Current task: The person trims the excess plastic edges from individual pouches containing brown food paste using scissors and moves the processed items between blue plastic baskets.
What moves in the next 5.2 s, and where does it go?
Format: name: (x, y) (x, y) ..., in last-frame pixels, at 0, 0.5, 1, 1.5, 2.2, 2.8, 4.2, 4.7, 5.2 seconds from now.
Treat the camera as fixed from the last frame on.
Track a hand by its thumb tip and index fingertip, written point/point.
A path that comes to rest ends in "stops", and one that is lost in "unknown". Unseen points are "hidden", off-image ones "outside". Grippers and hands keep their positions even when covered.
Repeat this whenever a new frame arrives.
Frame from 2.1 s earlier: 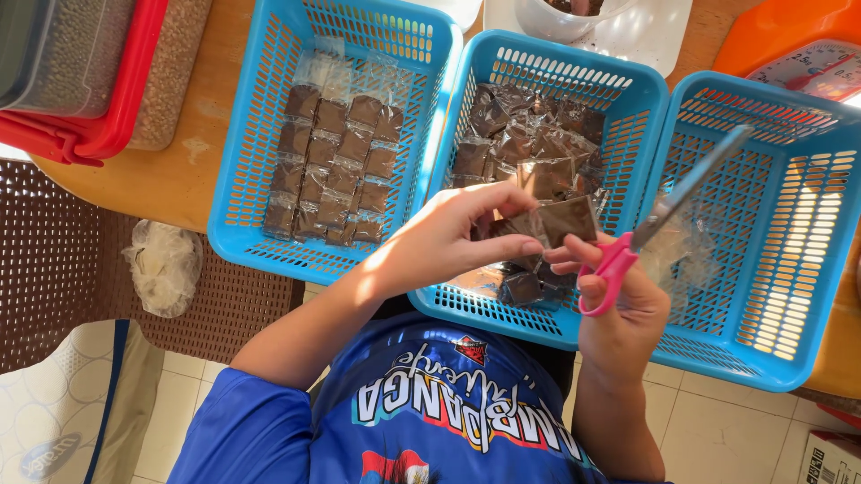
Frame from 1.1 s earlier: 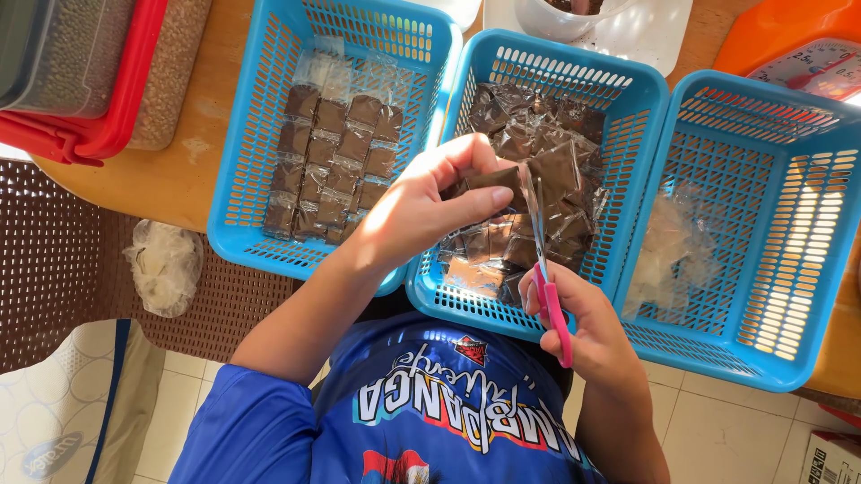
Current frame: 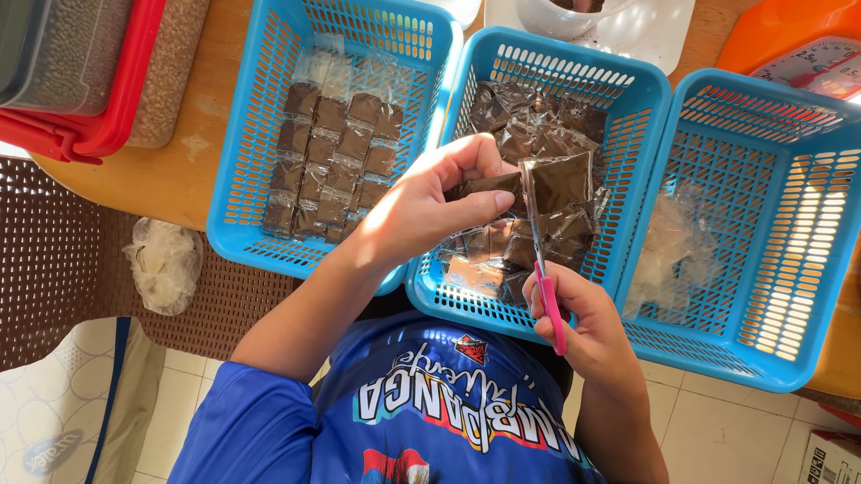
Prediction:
pink-handled scissors: (540, 255) (541, 256) (565, 248) (618, 239) (596, 236) (542, 252) (544, 242) (620, 248) (648, 237)
strip of brown paste pouches: (521, 187) (511, 202) (506, 202) (529, 232) (517, 171) (533, 178) (537, 183) (542, 226) (558, 223)
left hand: (515, 202)/(501, 200) (514, 211)/(501, 208) (527, 202)/(511, 207) (538, 238)/(538, 225) (495, 182)/(486, 183) (528, 181)/(521, 184) (528, 190)/(518, 194) (550, 243)/(542, 226) (532, 220)/(532, 219)
right hand: (531, 324)/(532, 320) (528, 321)/(536, 324) (548, 301)/(549, 311) (563, 284)/(553, 256) (556, 301)/(554, 290) (536, 327)/(520, 300) (529, 293)/(528, 309) (560, 290)/(554, 262) (587, 280)/(578, 250)

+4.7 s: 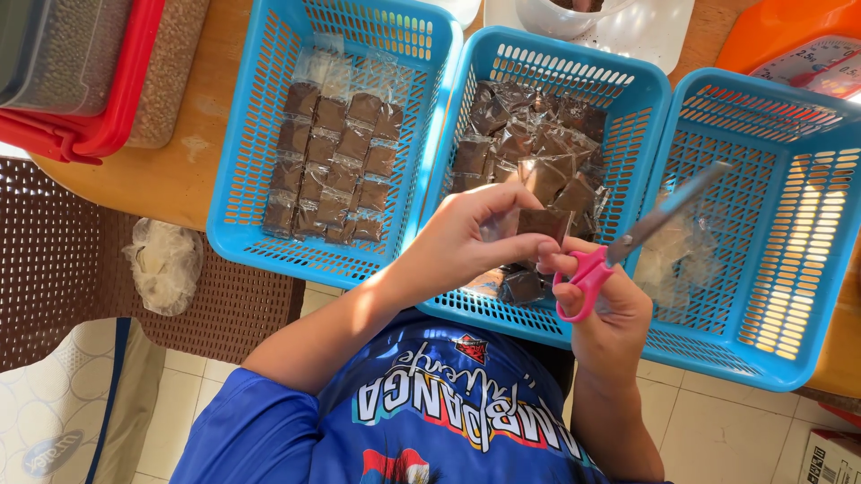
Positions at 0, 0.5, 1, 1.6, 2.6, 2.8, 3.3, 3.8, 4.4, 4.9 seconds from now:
pink-handled scissors: (620, 247) (649, 237) (533, 279) (536, 248) (537, 242) (537, 240) (538, 236) (620, 249) (741, 227) (749, 225)
strip of brown paste pouches: (542, 226) (559, 223) (522, 137) (545, 173) (553, 177) (553, 177) (525, 188) (533, 231) hidden hidden
left hand: (551, 243)/(542, 225) (533, 220)/(533, 219) (486, 142)/(488, 140) (516, 173)/(511, 175) (524, 176)/(519, 182) (520, 178)/(515, 183) (524, 178)/(518, 184) (554, 237)/(554, 222) (302, 174)/(308, 163) (282, 160)/(284, 150)
right hand: (561, 290)/(554, 262) (588, 279)/(578, 250) (518, 358)/(513, 302) (522, 309)/(523, 300) (522, 297)/(528, 308) (523, 294)/(529, 307) (525, 288)/(528, 303) (564, 288)/(557, 249) (710, 257)/(709, 248) (724, 258)/(725, 265)

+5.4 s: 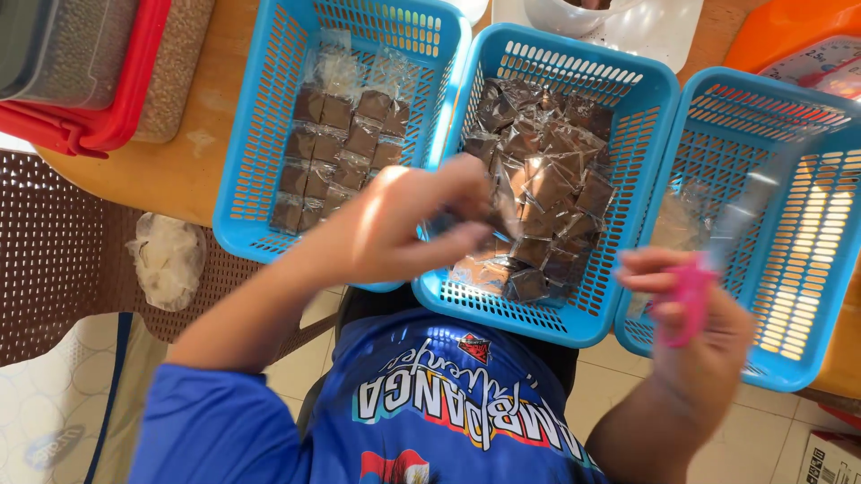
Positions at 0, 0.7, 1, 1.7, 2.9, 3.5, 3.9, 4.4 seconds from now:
pink-handled scissors: (710, 255) (664, 209) (679, 206) (566, 265) (565, 265) (560, 265) (560, 265) (576, 266)
strip of brown paste pouches: (474, 215) (569, 238) (561, 218) (553, 182) (554, 195) (554, 199) (545, 201) (549, 209)
left hand: (480, 233)/(467, 220) (562, 269)/(560, 236) (546, 223)/(549, 213) (526, 180)/(529, 172) (529, 195)/(529, 191) (529, 201)/(526, 196) (529, 198)/(523, 197) (534, 208)/(527, 208)
right hand: (667, 307)/(639, 283) (616, 265)/(583, 250) (626, 259)/(594, 240) (567, 351)/(545, 317) (561, 339)/(551, 328) (552, 324)/(561, 338) (553, 325)/(563, 337) (564, 319)/(562, 330)

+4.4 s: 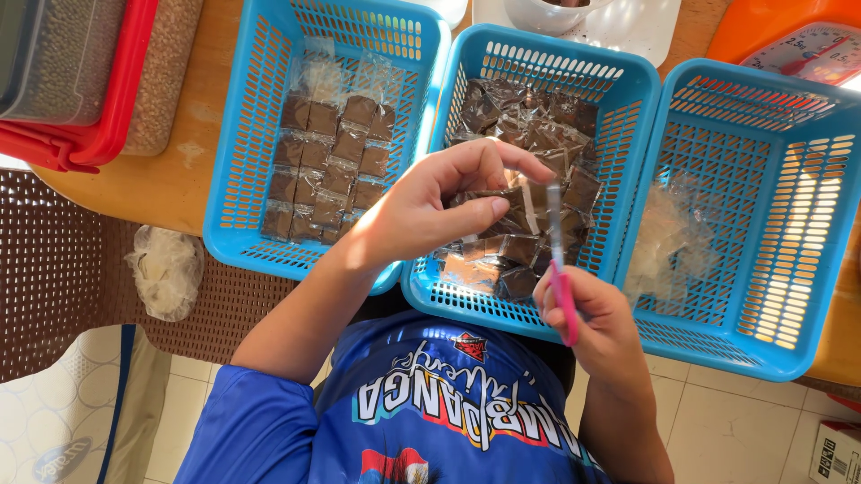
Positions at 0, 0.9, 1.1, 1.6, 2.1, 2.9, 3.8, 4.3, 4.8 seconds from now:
pink-handled scissors: (558, 262) (651, 233) (573, 261) (541, 257) (539, 254) (538, 254) (626, 237) (642, 232) (534, 265)
strip of brown paste pouches: (503, 206) (508, 192) (502, 169) (511, 179) (511, 179) (503, 184) (532, 235) (522, 182) (511, 143)
left hand: (508, 206)/(501, 206) (516, 201)/(514, 191) (503, 166)/(501, 156) (510, 183)/(506, 175) (509, 186)/(502, 179) (515, 189)/(502, 184) (545, 238)/(552, 213) (520, 193)/(519, 176) (498, 153)/(507, 148)
right hand: (547, 316)/(548, 327) (576, 265)/(567, 261) (539, 361)/(542, 295) (532, 335)/(530, 313) (529, 315)/(539, 324) (522, 312)/(541, 326) (573, 285)/(563, 253) (581, 278)/(572, 268) (523, 356)/(517, 308)

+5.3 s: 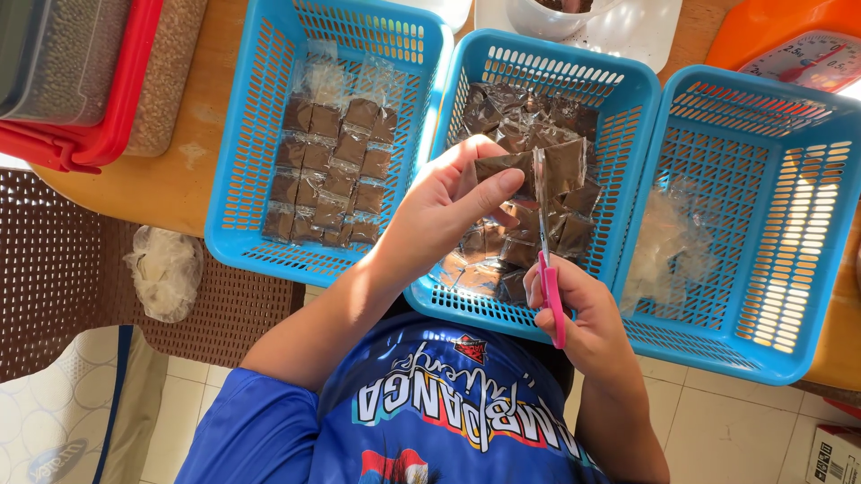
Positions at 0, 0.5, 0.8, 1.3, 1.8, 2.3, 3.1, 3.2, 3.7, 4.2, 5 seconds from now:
pink-handled scissors: (545, 247) (544, 246) (549, 248) (584, 241) (653, 241) (614, 237) (536, 249) (536, 249) (539, 252) (540, 249) (770, 229)
strip of brown paste pouches: (530, 171) (532, 171) (536, 183) (517, 191) (555, 229) (537, 174) (549, 169) (548, 169) (549, 180) (518, 189) hidden
left hand: (521, 177)/(525, 174) (519, 176)/(521, 177) (530, 191)/(532, 196) (530, 197)/(535, 197) (538, 239)/(544, 216) (514, 181)/(516, 186) (509, 181)/(507, 184) (508, 180)/(506, 183) (512, 190)/(508, 193) (512, 186)/(497, 192) (416, 182)/(417, 154)
right hand: (536, 313)/(529, 307) (530, 302)/(537, 317) (533, 306)/(536, 314) (557, 293)/(549, 299) (594, 279)/(581, 242) (570, 306)/(564, 291) (523, 315)/(529, 312) (522, 313)/(531, 314) (522, 313)/(536, 320) (530, 304)/(541, 309) (702, 251)/(693, 233)

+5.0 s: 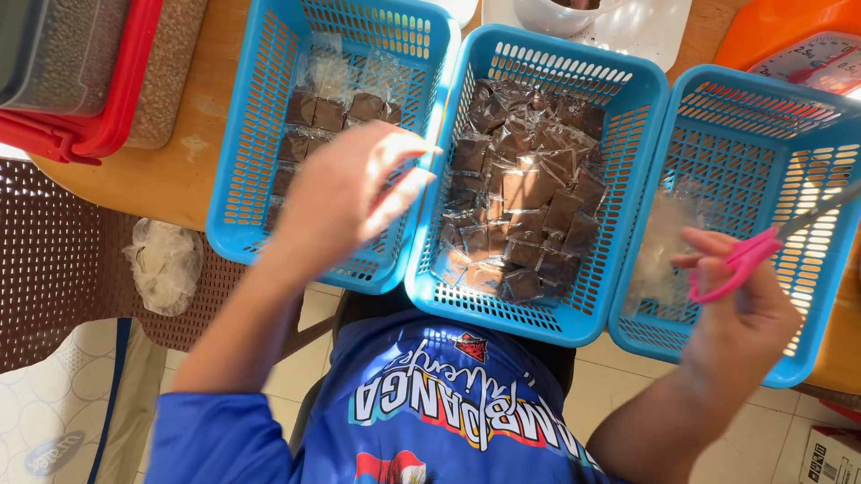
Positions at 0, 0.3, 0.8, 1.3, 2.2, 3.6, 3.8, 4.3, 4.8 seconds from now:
pink-handled scissors: (780, 233) (701, 231) (693, 231) (769, 228) (628, 215) (553, 267) (539, 266) (543, 257) (544, 254)
strip of brown paste pouches: (353, 161) (353, 161) (339, 153) (329, 143) (536, 246) (517, 170) (518, 166) (512, 173) (516, 182)
left hand: (424, 179)/(425, 151) (333, 198)/(357, 182) (327, 186)/(341, 177) (348, 158)/(340, 149) (526, 268)/(517, 246) (498, 161)/(501, 142) (503, 153)/(507, 146) (505, 165)/(502, 150) (512, 175)/(514, 161)
right hand: (710, 253)/(701, 236) (680, 272)/(673, 262) (686, 273)/(680, 268) (723, 263)/(712, 250) (595, 275)/(570, 250) (543, 368)/(524, 306) (533, 350)/(526, 320) (537, 335)/(532, 319) (536, 318)/(547, 332)

